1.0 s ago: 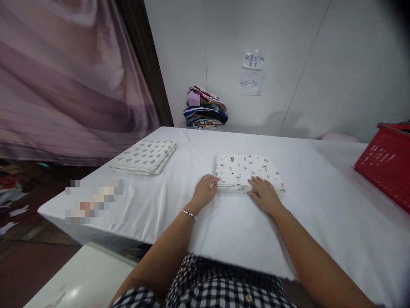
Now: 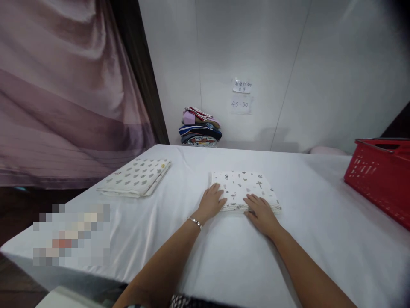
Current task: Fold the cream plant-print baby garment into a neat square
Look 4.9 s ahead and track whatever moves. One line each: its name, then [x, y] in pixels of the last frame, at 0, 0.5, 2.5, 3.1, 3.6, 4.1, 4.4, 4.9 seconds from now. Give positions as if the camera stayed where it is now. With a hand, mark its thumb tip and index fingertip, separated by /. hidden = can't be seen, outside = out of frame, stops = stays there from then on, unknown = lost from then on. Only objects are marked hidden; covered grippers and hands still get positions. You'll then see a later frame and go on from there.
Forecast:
left hand: [224, 198]/[225, 193] [223, 200]/[223, 194] [228, 202]/[212, 191] [215, 193]/[219, 185] [221, 211]/[224, 200] [232, 209]/[235, 205] [233, 212]/[236, 206] [233, 209]/[236, 207]
right hand: [247, 212]/[243, 199] [244, 188]/[244, 180] [264, 173]/[267, 162] [248, 216]/[240, 206] [261, 223]/[254, 214] [250, 214]/[246, 212] [250, 217]/[245, 212] [253, 215]/[248, 212]

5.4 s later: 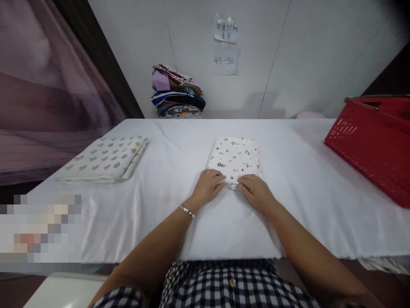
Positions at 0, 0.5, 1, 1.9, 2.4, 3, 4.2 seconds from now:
left hand: [225, 184]/[227, 179] [225, 181]/[227, 182] [226, 182]/[227, 181] [226, 180]/[225, 182] [226, 180]/[225, 181] [225, 183]/[225, 183] [236, 191]/[242, 181]

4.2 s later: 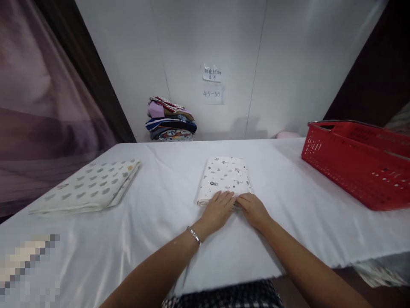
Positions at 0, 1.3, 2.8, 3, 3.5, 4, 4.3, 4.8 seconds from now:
left hand: [231, 208]/[235, 198] [231, 212]/[238, 203] [232, 213]/[238, 204] [233, 214]/[238, 203] [233, 213]/[239, 201] [224, 206]/[232, 201] [203, 202]/[207, 194] [201, 201]/[206, 195]
right hand: [240, 203]/[233, 200] [240, 163]/[240, 162] [238, 160]/[238, 157] [220, 175]/[220, 167] [223, 184]/[223, 178] [236, 203]/[232, 196] [235, 207]/[232, 196] [235, 208]/[231, 196]

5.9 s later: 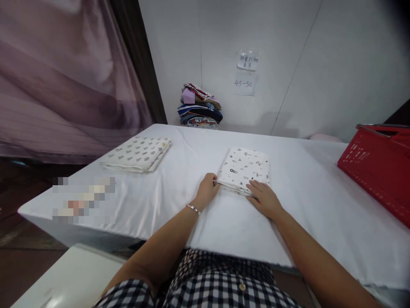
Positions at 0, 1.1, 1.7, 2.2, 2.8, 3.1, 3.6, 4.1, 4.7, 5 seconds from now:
folded cream plant-print baby garment: [246, 169] [244, 169] [243, 168] [244, 169] [227, 168] [226, 166] stops
left hand: [217, 183]/[217, 180] [223, 184]/[228, 178] [223, 181]/[227, 180] [222, 175]/[221, 165] [227, 170]/[227, 167] [233, 182]/[234, 180] [232, 182]/[234, 179] [255, 171]/[253, 169] [260, 166]/[257, 167] [259, 166]/[258, 167]
right hand: [249, 196]/[245, 185] [227, 191]/[223, 177] [229, 172]/[228, 165] [260, 177]/[264, 169] [267, 166]/[263, 164] [262, 167]/[259, 164] [261, 167]/[256, 165] [262, 167]/[257, 164] [263, 166]/[258, 166] [263, 166]/[260, 167]

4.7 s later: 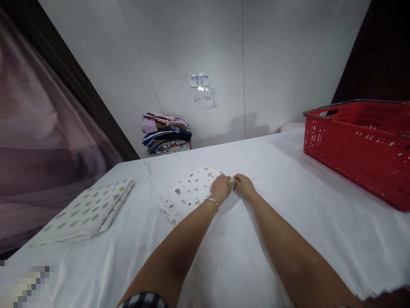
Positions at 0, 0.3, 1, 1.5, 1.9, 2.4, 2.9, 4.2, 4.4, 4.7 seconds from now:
left hand: [232, 181]/[231, 182] [231, 181]/[232, 182] [234, 180]/[233, 182] [234, 179]/[234, 182] [233, 179]/[233, 182] [231, 180]/[232, 183] [232, 182]/[231, 183] [228, 188]/[228, 188] [224, 188]/[225, 190] [222, 192]/[224, 192]

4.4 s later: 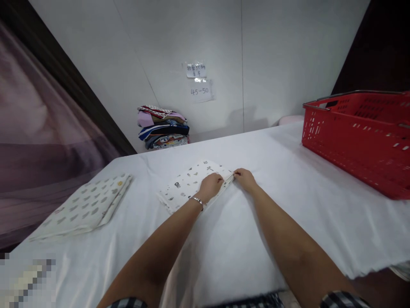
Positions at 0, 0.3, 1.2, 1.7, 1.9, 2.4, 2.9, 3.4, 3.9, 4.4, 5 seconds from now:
left hand: [222, 181]/[224, 183] [221, 185]/[222, 184] [222, 181]/[222, 184] [223, 182]/[222, 185] [223, 183]/[223, 185] [223, 183]/[223, 184] [223, 184]/[223, 184] [216, 188]/[218, 189] [220, 181]/[222, 184] [222, 182]/[223, 185] [214, 199]/[215, 201]
right hand: [235, 175]/[232, 175] [235, 175]/[232, 175] [234, 173]/[231, 172] [233, 174]/[229, 172] [234, 174]/[231, 173] [235, 175]/[232, 174] [235, 175]/[232, 174] [234, 174]/[229, 172] [232, 175]/[229, 174] [231, 176]/[228, 174] [223, 182]/[219, 184]

